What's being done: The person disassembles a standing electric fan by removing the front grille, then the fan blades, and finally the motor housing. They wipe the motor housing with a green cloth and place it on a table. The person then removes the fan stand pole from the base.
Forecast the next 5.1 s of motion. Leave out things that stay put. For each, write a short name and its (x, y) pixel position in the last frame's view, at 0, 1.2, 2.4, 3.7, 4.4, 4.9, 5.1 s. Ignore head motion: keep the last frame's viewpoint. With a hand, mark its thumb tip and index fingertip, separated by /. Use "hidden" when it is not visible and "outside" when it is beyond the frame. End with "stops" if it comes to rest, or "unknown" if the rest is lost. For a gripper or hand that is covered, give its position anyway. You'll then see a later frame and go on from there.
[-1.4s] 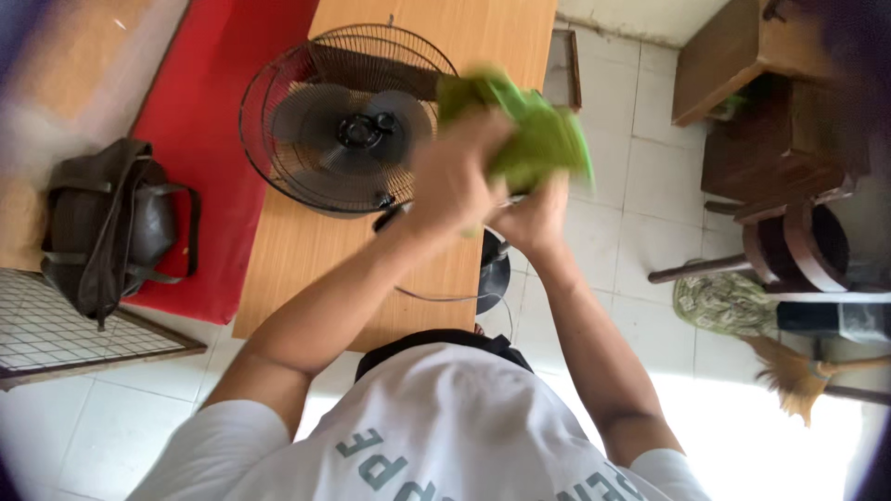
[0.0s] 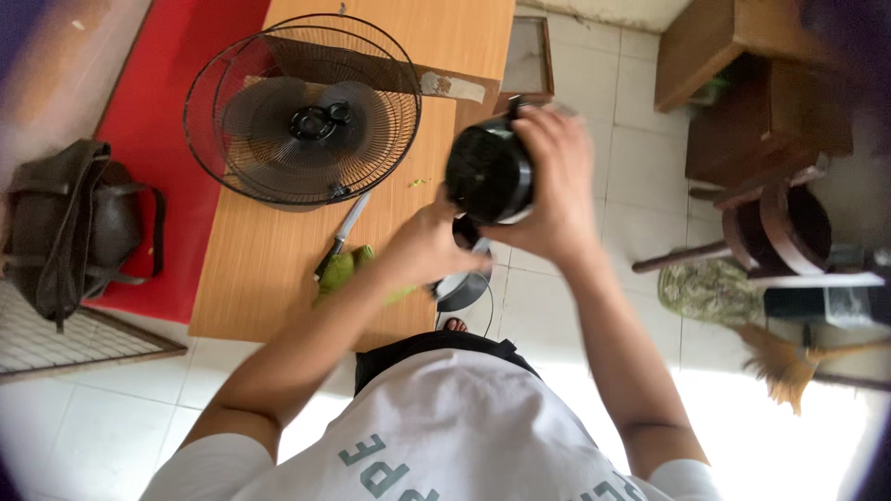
black fan motor housing: (490, 174) (310, 119) (338, 151) stops
fan stand pole with round black base: (466, 257) (482, 239) (685, 212) (772, 267) (732, 264) (774, 259) (719, 237)
left hand: (476, 255)/(458, 187) (347, 120)/(347, 126) (655, 244)/(710, 170) (706, 286)/(706, 272) (794, 296)/(790, 281) (832, 268)/(794, 226) (780, 330)/(734, 306)
right hand: (484, 215)/(524, 126) (477, 248)/(493, 212) (845, 85)/(889, 56) (883, 181)/(861, 247) (630, 265)/(642, 245) (716, 228)/(707, 213) (707, 202)/(706, 212)

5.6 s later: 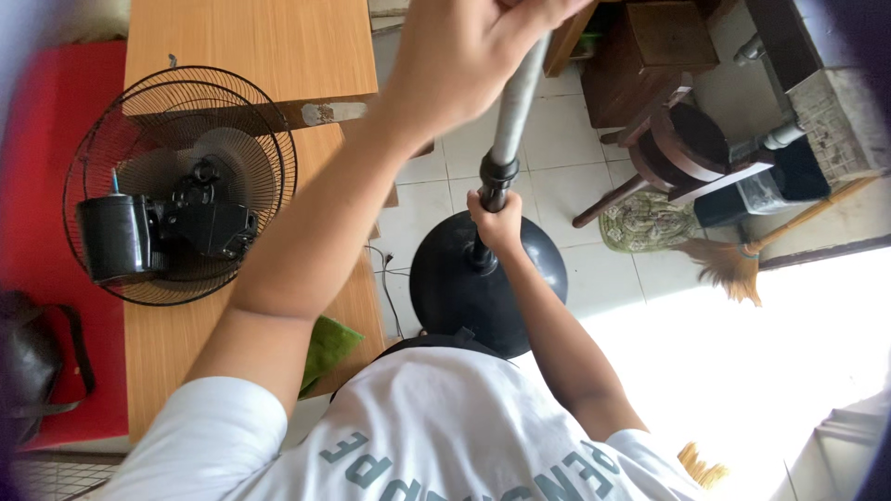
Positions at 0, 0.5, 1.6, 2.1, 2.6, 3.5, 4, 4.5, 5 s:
fan stand pole with round black base: (491, 206) (464, 204) (438, 187) (438, 183) (439, 178) (461, 220) (427, 234) (432, 240) (443, 213)
left hand: (580, 14)/(572, 33) outside/(500, 24) outside/(463, 14) unknown
right hand: (475, 192)/(479, 204) (483, 187)/(488, 109) (457, 138)/(438, 95) (497, 101)/(465, 88) (424, 153)/(448, 96) (447, 214)/(449, 199) (417, 234)/(417, 187) (419, 224)/(426, 217) (416, 168)/(425, 175)

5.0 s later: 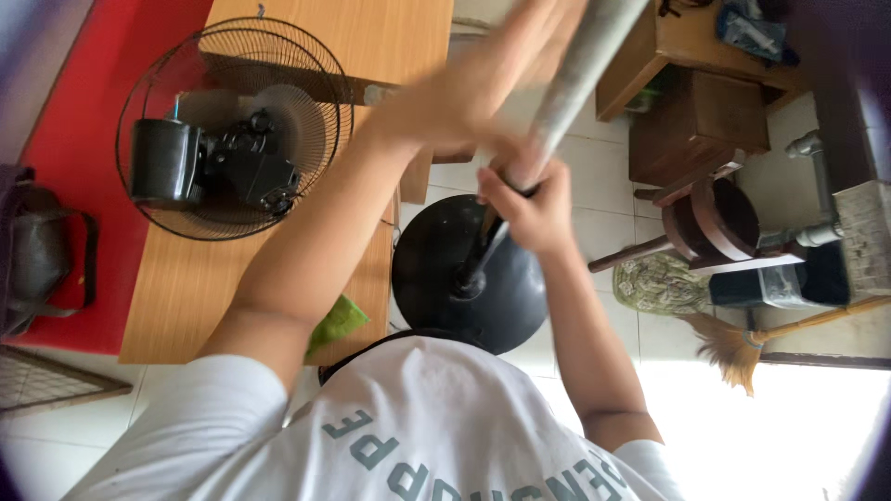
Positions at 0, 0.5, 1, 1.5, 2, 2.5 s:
green cloth: (338, 323) (338, 323) (338, 323) (338, 323) (338, 323) (291, 301)
fan stand pole with round black base: (497, 223) (569, 208) (566, 207) (543, 210) (529, 229) (492, 251)
left hand: (543, 192)/(596, 1) (585, 228)/(565, 239) (568, 245)/(560, 239) (564, 230)/(570, 206) (546, 245)/(549, 206) (338, 321)/(343, 290)
right hand: (483, 173)/(488, 181) (594, 135)/(598, 141) (560, 167)/(575, 159) (517, 184)/(541, 199) (502, 185)/(517, 200) (468, 212)/(480, 230)

